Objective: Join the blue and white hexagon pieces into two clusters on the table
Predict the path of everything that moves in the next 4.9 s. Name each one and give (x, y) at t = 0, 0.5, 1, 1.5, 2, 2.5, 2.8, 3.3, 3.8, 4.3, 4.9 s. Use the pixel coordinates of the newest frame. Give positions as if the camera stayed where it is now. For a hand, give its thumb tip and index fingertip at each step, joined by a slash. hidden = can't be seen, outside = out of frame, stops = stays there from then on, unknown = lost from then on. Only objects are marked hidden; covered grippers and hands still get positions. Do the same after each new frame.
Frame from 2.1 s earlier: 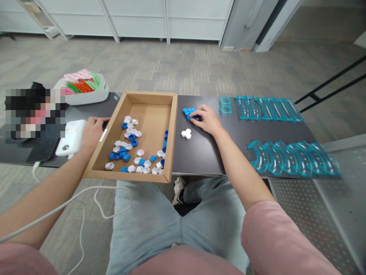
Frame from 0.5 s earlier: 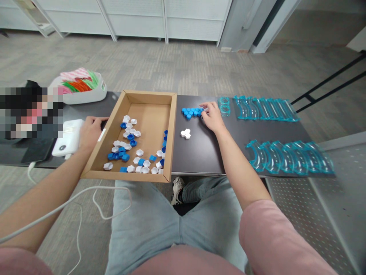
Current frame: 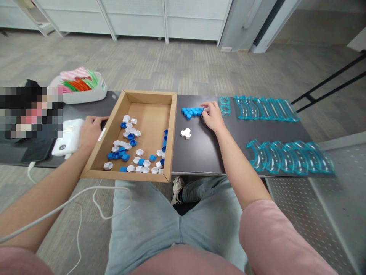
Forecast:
right hand: (202, 112)/(199, 106) (204, 112)/(199, 107) (201, 115)/(199, 106) (200, 114)/(198, 106) (194, 103)/(191, 107) (194, 106)/(191, 110) (194, 107)/(191, 109) (196, 117)/(192, 109) (200, 118)/(196, 106) (198, 118)/(195, 106) (197, 118)/(195, 106)

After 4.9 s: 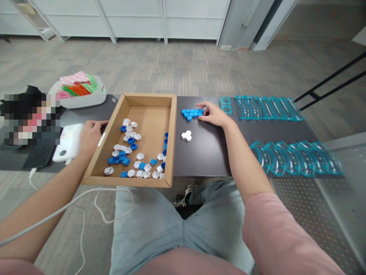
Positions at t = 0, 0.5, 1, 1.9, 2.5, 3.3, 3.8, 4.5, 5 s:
blue hexagon piece: (134, 147) (134, 147) (134, 147) (134, 147) (138, 146) (197, 121) (195, 121) (196, 118) (194, 118)
left hand: (106, 131)/(105, 122) (104, 130)/(105, 122) (106, 130)/(105, 122) (108, 131)/(107, 122) (115, 129)/(112, 121) (108, 130)/(107, 121) stops
right hand: (197, 119)/(195, 107) (198, 119)/(196, 107) (199, 120)/(197, 106) (200, 114)/(199, 102) (140, 147)/(134, 149) (196, 124)/(200, 121) (194, 123)/(193, 120) (194, 122)/(193, 119) (198, 117)/(197, 114)

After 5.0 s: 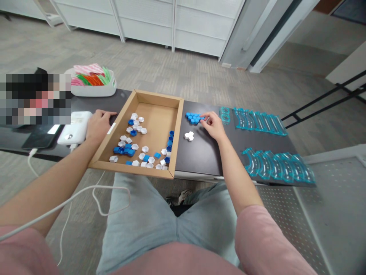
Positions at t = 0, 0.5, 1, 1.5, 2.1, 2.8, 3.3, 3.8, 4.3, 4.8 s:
blue hexagon piece: (130, 153) (130, 153) (130, 153) (204, 113) (203, 122) (201, 122) (201, 121) (201, 121) (201, 120) hidden
right hand: (200, 121)/(199, 118) (142, 147)/(140, 147) (132, 155)/(130, 154) (201, 115)/(205, 112) (200, 126)/(201, 121) (198, 125)/(200, 121) (197, 125)/(200, 122) (198, 124)/(201, 120) (198, 122)/(201, 118) (188, 119)/(189, 113)

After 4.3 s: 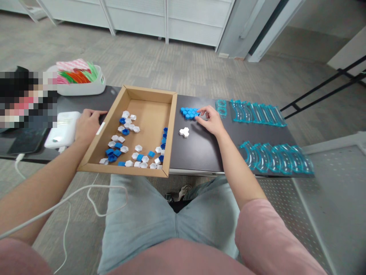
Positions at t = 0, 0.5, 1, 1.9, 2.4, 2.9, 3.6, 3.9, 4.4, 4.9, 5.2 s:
right hand: (194, 118)/(196, 113) (183, 115)/(185, 108) (185, 118)/(185, 109) (184, 117)/(183, 109) (184, 117)/(184, 111) (190, 115)/(191, 113) (191, 115)/(190, 114) (190, 115)/(189, 111) (188, 117)/(187, 113) (187, 117)/(188, 111) (188, 114)/(190, 109)

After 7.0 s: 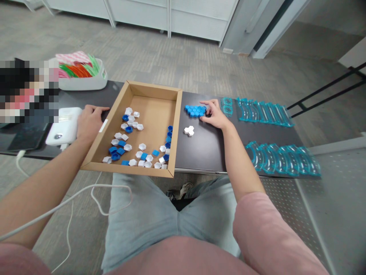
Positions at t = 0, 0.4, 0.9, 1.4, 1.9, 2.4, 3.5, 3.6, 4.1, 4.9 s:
blue hexagon piece: hidden hidden hidden hidden hidden hidden (165, 130) (163, 132) (193, 110) (207, 117)
right hand: (200, 119)/(199, 103) (199, 119)/(198, 104) (198, 118)/(198, 104) (198, 118)/(198, 104) (198, 108)/(196, 101) (165, 138)/(163, 135) (164, 134)/(155, 135) (164, 131)/(158, 131) (189, 112)/(187, 110) (205, 120)/(207, 116)

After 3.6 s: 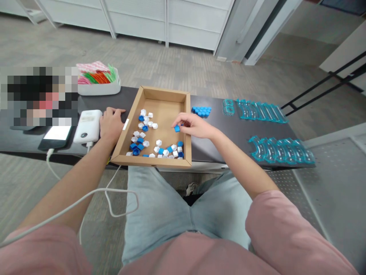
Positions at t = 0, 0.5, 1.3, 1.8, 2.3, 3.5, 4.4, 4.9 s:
blue hexagon piece: (173, 131) (170, 128) (170, 128) (170, 128) (170, 128) (171, 127) (215, 110) (213, 112)
blue hexagon piece: (177, 129) (202, 110) (212, 116) (211, 114) stops
right hand: (178, 129)/(173, 129) (199, 111)/(196, 110) (210, 119)/(212, 116) (209, 118)/(211, 113) (208, 118)/(210, 112) (173, 128)/(172, 125) (212, 109)/(216, 108) (213, 112)/(214, 111)

